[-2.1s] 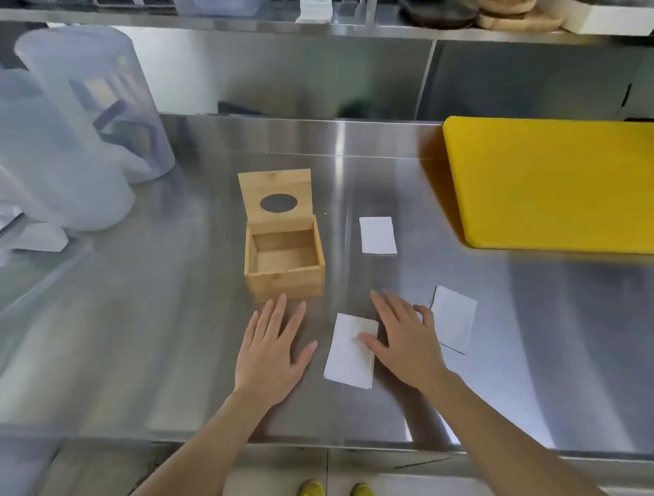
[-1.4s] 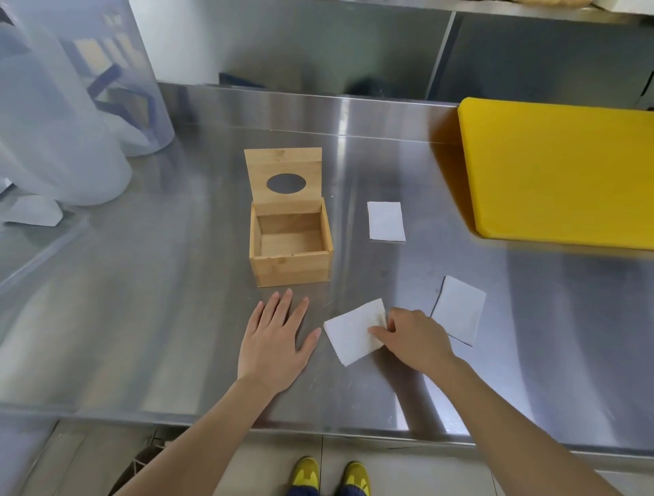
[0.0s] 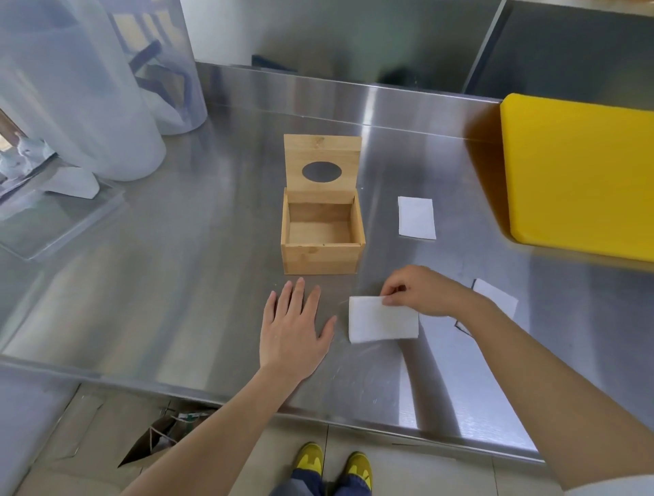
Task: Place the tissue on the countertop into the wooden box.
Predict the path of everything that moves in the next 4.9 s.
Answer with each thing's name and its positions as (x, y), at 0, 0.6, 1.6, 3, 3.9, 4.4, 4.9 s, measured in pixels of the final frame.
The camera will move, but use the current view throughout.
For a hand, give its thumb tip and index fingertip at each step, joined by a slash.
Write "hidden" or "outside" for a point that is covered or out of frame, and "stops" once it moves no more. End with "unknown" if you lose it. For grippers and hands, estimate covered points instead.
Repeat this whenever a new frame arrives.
white folded tissue: (383, 318) (322, 230) (313, 239) (313, 239) (313, 239) (313, 239) hidden
white folded tissue: (494, 301) hidden hidden (484, 310) (454, 306) (383, 255) (319, 238)
right hand: (381, 298)/(381, 304) (318, 212)/(318, 217) (330, 200)/(331, 207) (490, 317)/(500, 315) (473, 298)/(467, 296) (394, 237)/(392, 237) (314, 219)/(313, 225)

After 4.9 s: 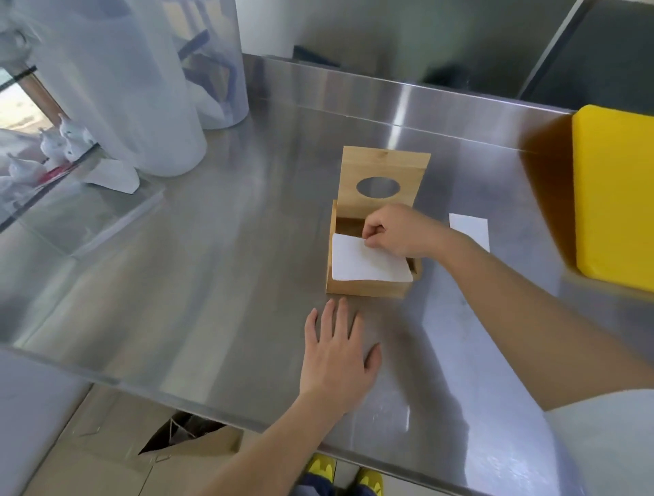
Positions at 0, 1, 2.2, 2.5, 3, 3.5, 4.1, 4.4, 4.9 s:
white folded tissue: (471, 230) (471, 230) (460, 242) (447, 282) (447, 279) (458, 270) (375, 263) (368, 257) (355, 255)
right hand: (364, 238)/(361, 244) (407, 206)/(399, 213) (469, 259)/(479, 258) (466, 281)/(467, 270) (443, 283)/(453, 277) (458, 257)/(455, 258) (372, 250)/(368, 254) (362, 245)/(362, 252) (375, 241)/(371, 246)

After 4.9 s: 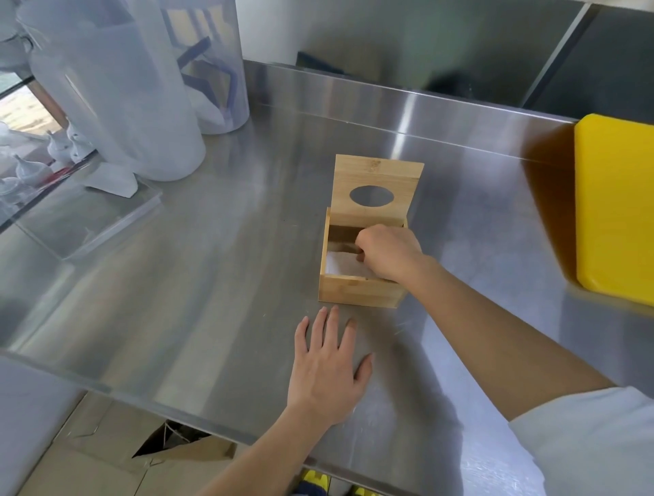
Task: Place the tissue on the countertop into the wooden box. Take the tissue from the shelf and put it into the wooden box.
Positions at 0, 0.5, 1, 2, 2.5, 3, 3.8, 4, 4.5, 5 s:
stack of white tissues: outside outside outside outside outside outside outside outside (428, 99) (381, 212)
left hand: (365, 356)/(346, 329) (365, 357)/(346, 334) (432, 232)/(433, 209) outside outside outside/(411, 3) outside outside (414, 47)/(403, 62) (360, 185)/(352, 194)
right hand: (369, 249)/(365, 255) (353, 244)/(355, 244) (404, 180)/(391, 158) outside outside outside outside outside (477, 85)/(475, 101) (416, 208)/(425, 218)

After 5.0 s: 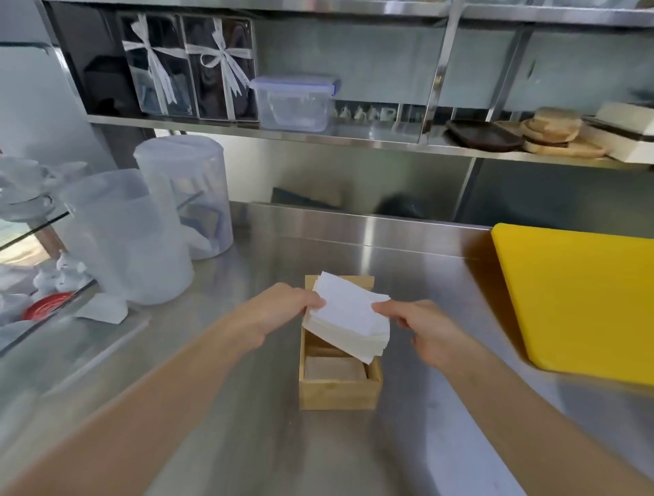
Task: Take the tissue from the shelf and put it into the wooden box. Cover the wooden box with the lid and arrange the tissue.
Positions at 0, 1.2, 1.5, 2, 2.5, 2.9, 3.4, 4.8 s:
stack of white tissues: (347, 316) (339, 353) (339, 357) (338, 356) (334, 361) (335, 360) (336, 361) (337, 346)
left hand: (324, 299)/(319, 307) (331, 353)/(313, 352) (334, 363)/(312, 353) (327, 327)/(323, 316) (323, 368)/(322, 357) (321, 359)/(326, 353) (318, 368)/(325, 356) (327, 310)/(315, 312)
right hand: (371, 313)/(378, 320) (351, 336)/(362, 343) (352, 344)/(363, 347) (364, 331)/(365, 331) (346, 356)/(336, 353) (346, 350)/(347, 355) (354, 361)/(361, 362) (359, 320)/(363, 305)

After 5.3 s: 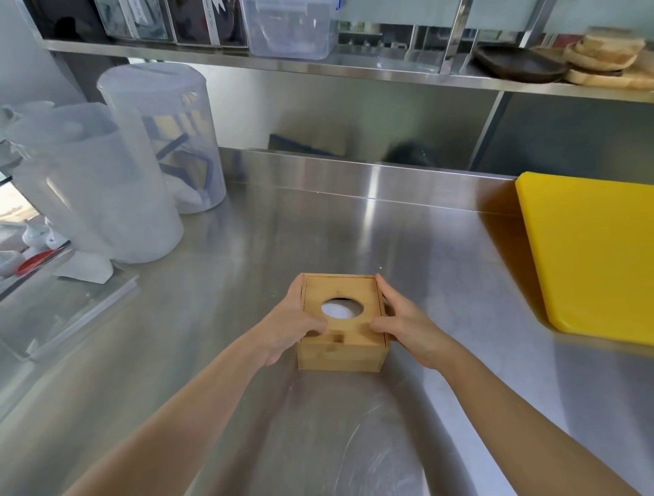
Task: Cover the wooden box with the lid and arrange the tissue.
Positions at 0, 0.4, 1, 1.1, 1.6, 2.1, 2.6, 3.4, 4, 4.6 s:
left hand: (328, 330)/(313, 273) (355, 306)/(310, 264) (369, 330)/(315, 266) (368, 327)/(316, 266) (366, 334)/(319, 266) (361, 328)/(314, 264) (366, 333)/(318, 267) (366, 339)/(353, 285) (339, 315)/(330, 309) (336, 286)/(337, 291)
right hand: (366, 325)/(373, 276) (361, 320)/(373, 273) (354, 299)/(342, 289) (351, 294)/(335, 297) (348, 311)/(317, 305) (340, 303)/(336, 307) (343, 302)/(341, 312) (351, 312)/(353, 314) (355, 312)/(354, 317) (364, 299)/(360, 307)

